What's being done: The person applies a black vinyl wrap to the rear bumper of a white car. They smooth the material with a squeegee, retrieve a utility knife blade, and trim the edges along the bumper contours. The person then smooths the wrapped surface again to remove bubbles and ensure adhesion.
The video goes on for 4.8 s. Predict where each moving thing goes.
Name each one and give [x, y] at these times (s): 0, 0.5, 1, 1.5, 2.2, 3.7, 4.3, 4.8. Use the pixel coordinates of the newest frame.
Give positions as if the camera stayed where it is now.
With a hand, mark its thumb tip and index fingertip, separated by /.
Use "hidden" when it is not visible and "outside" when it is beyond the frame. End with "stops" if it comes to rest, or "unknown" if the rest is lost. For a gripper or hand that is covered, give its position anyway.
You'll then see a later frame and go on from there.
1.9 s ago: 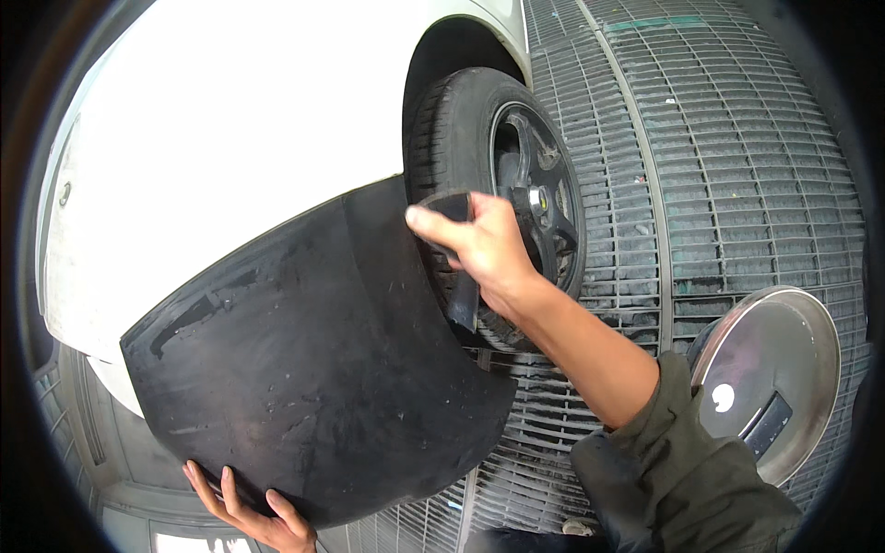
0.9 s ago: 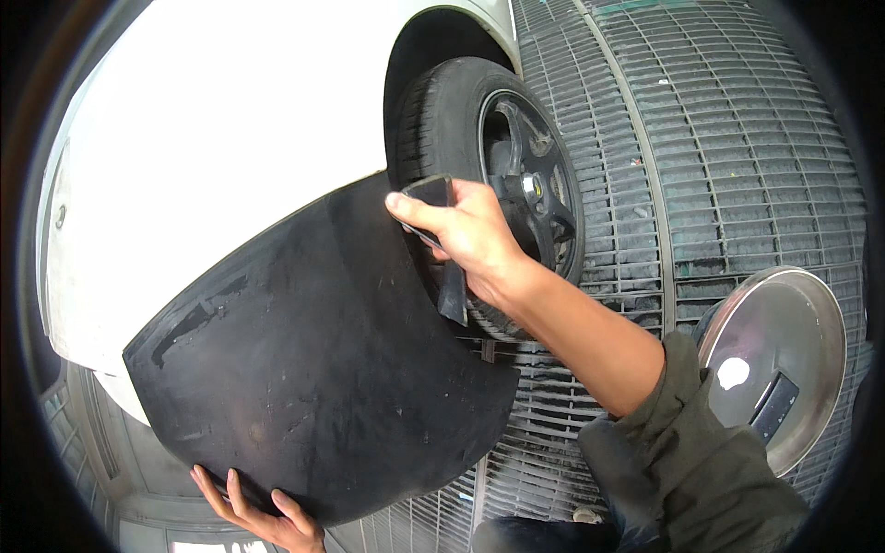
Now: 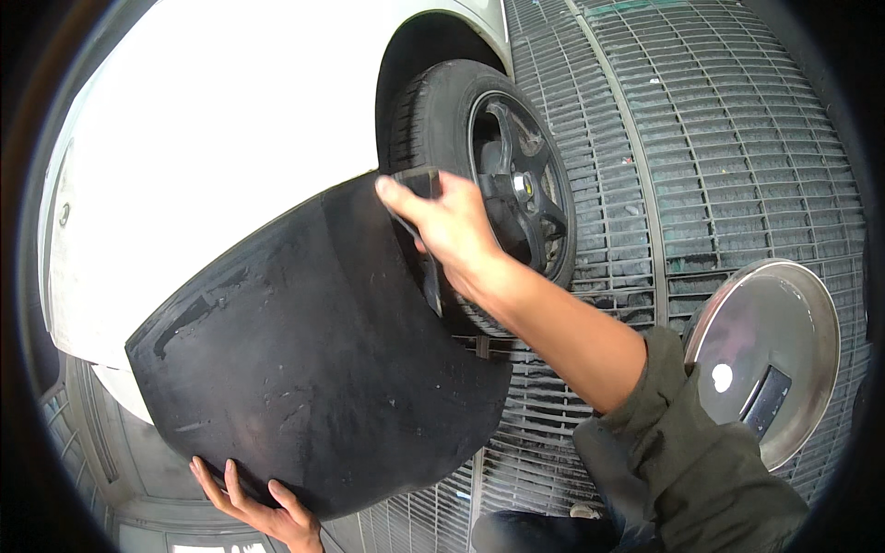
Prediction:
black sandpaper sheet: [422, 214] [494, 254] [432, 229] [501, 268] [736, 345] [211, 477] [226, 449] [234, 454]
left hand: [260, 483]/[218, 462] [260, 480]/[218, 457] [260, 481]/[219, 460] [269, 473]/[223, 456] [277, 454]/[215, 460] [244, 467]/[203, 449] [269, 477]/[234, 460] [270, 477]/[238, 460]
right hand: [382, 197]/[386, 204] [422, 216]/[446, 226] [375, 176]/[383, 195] [492, 212]/[467, 228] [722, 351]/[723, 323] [234, 496]/[189, 477] [234, 455]/[200, 431] [239, 450]/[210, 443]

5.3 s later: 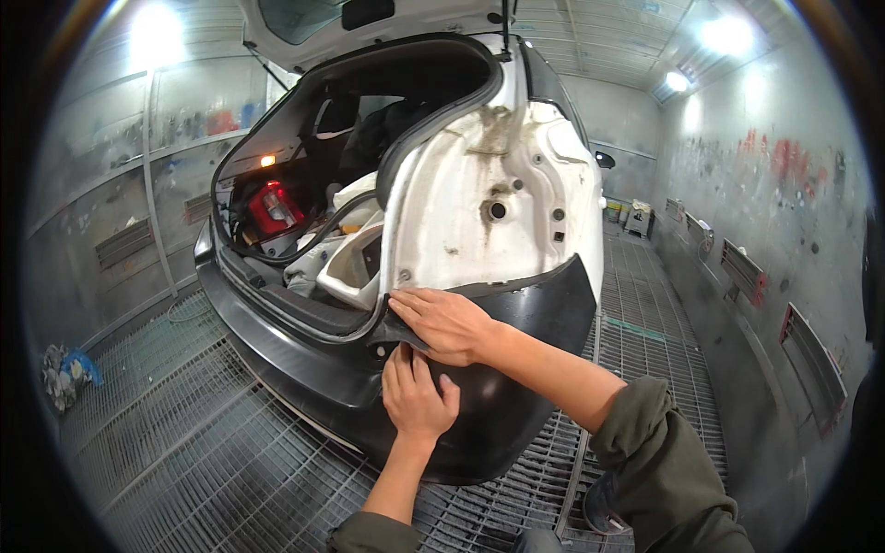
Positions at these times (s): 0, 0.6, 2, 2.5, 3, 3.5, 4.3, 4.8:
black sandpaper sheet: [401, 328] [548, 293] [432, 330] [485, 325] [495, 392] [552, 324] [476, 430] [556, 405]
left hand: [444, 378]/[418, 346] [440, 379]/[420, 335] [425, 369]/[406, 339] [383, 367]/[386, 349] [369, 355]/[371, 347] [375, 358]/[375, 347] [346, 364]/[377, 363] [345, 357]/[385, 360]
right hand: [423, 346]/[400, 299] [550, 316]/[541, 274] [430, 349]/[450, 285] [472, 348]/[507, 294] [475, 404]/[521, 341] [527, 345]/[568, 305] [481, 433]/[457, 395] [551, 414]/[534, 381]

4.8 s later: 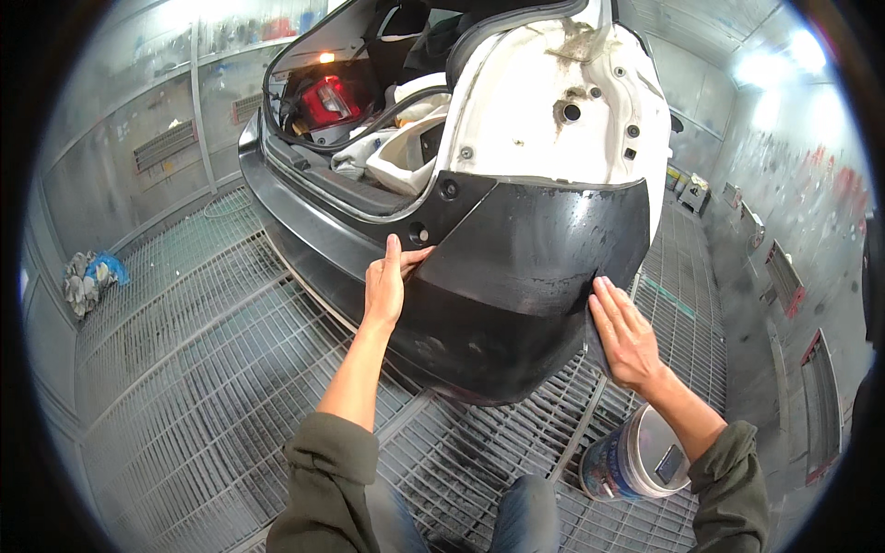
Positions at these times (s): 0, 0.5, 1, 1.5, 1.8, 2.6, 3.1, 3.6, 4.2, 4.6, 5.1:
black sandpaper sheet: [599, 329] [546, 300] [478, 212] [435, 269] [560, 216] [503, 286] [588, 311] [588, 309] [584, 313] [521, 336] [551, 339]
left hand: [387, 234]/[428, 248] [392, 236]/[432, 251] [400, 243]/[433, 253] [391, 248]/[421, 260] [390, 245]/[426, 252] [421, 205]/[411, 212] [396, 180]/[386, 189] [374, 161]/[365, 167] [399, 172]/[382, 175] [396, 172]/[382, 177] [402, 175]/[397, 182]
right hand: [592, 338]/[582, 296] [529, 327]/[521, 268] [462, 259]/[490, 185] [427, 296]/[439, 227] [548, 243]/[563, 182] [457, 316]/[499, 251] [557, 306]/[597, 280] [562, 292]/[601, 286] [553, 314]/[595, 292] [471, 342]/[535, 314] [521, 342]/[560, 323]

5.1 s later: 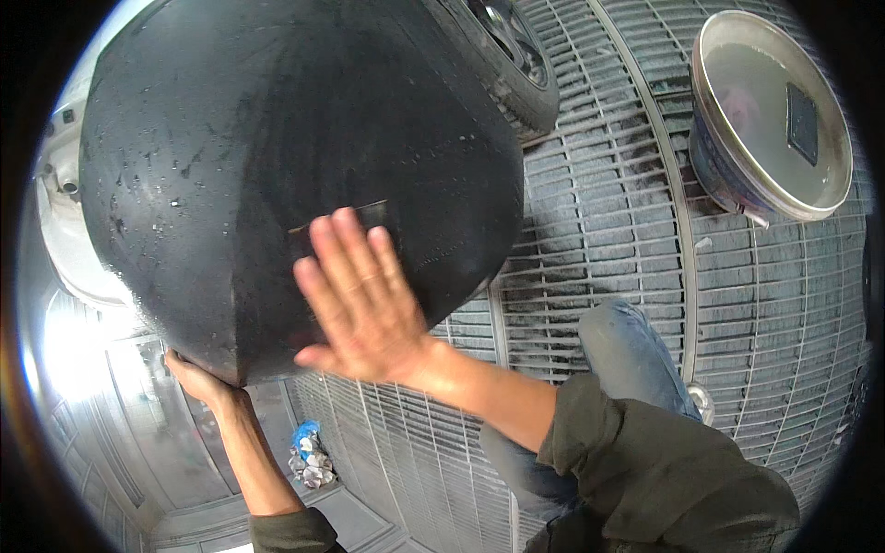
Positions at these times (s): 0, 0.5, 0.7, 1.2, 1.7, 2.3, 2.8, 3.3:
black sandpaper sheet: [342, 256] [322, 263] [459, 240] [437, 255] [506, 190] [395, 94] [223, 97] [590, 276]
right hand: [297, 354]/[308, 239] [295, 359]/[312, 243] [413, 278]/[457, 205] [388, 295]/[440, 219] [512, 160]/[519, 155] [342, 175]/[384, 71] [191, 223]/[200, 99] [613, 287]/[592, 263]

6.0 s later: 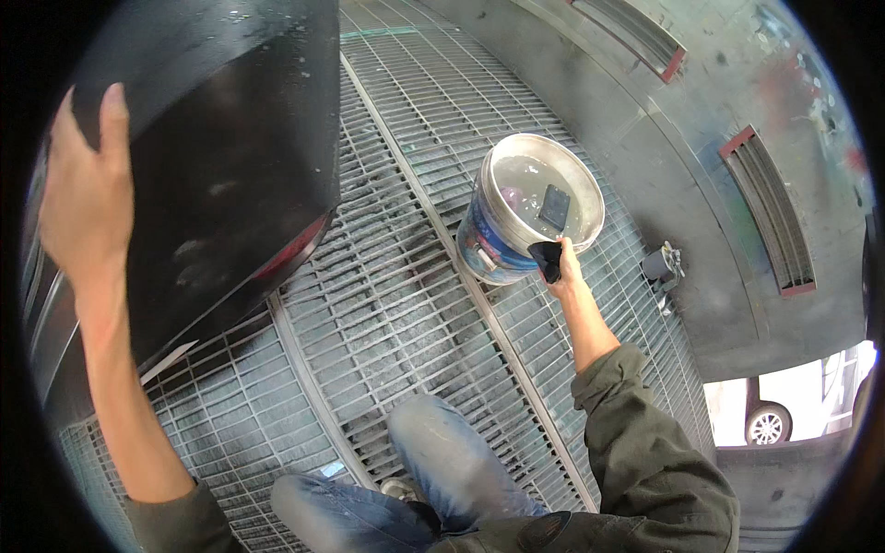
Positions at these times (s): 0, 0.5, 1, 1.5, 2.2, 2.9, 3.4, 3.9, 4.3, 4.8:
black sandpaper sheet: [546, 259] [555, 310] [556, 390] [585, 403] [532, 325] [594, 331] [447, 357] [263, 164] [297, 123] [230, 125]
white and blue plastic bucket: [530, 210] [542, 251] [548, 308] [553, 320] stops
left hand: [134, 98]/[89, 89] [139, 83]/[91, 83] [148, 103]/[93, 86] [157, 254]/[103, 196] [155, 237]/[105, 187] [146, 311]/[120, 221] [139, 302]/[119, 218] [132, 301]/[110, 227] [130, 314]/[106, 237] [130, 313]/[102, 221]
right hand: [563, 240]/[551, 248] [565, 284]/[550, 286] [568, 367]/[555, 365] [586, 379]/[562, 391] [531, 341]/[531, 315] [599, 320]/[598, 298] [414, 346]/[439, 330] [217, 149]/[291, 119] [272, 108]/[336, 72] [168, 173]/[239, 72]

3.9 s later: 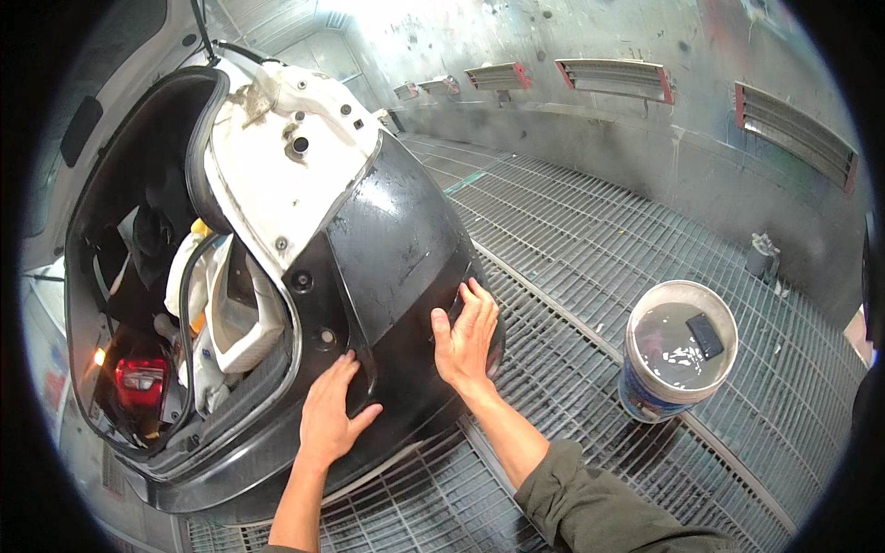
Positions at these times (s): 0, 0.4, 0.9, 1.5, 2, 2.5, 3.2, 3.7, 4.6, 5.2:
black sandpaper sheet: [459, 312] [465, 286] [440, 295] [401, 329] [411, 355] [378, 310] [433, 316] [361, 246] [447, 300] [346, 363]
left hand: [375, 409]/[353, 365] [374, 418]/[349, 371] [372, 418]/[343, 363] [377, 414]/[350, 359] [384, 418]/[358, 354] [389, 419]/[359, 354] [385, 418]/[356, 353] [388, 417]/[359, 350] [371, 428]/[335, 360] [351, 445]/[336, 375]
right hand: [430, 310]/[464, 285] [450, 282]/[471, 250] [409, 325]/[433, 268] [375, 383]/[377, 324] [385, 405]/[384, 356] [409, 326]/[361, 287] [427, 372]/[412, 318] [359, 310]/[342, 238] [404, 306]/[442, 265] [351, 424]/[327, 377]

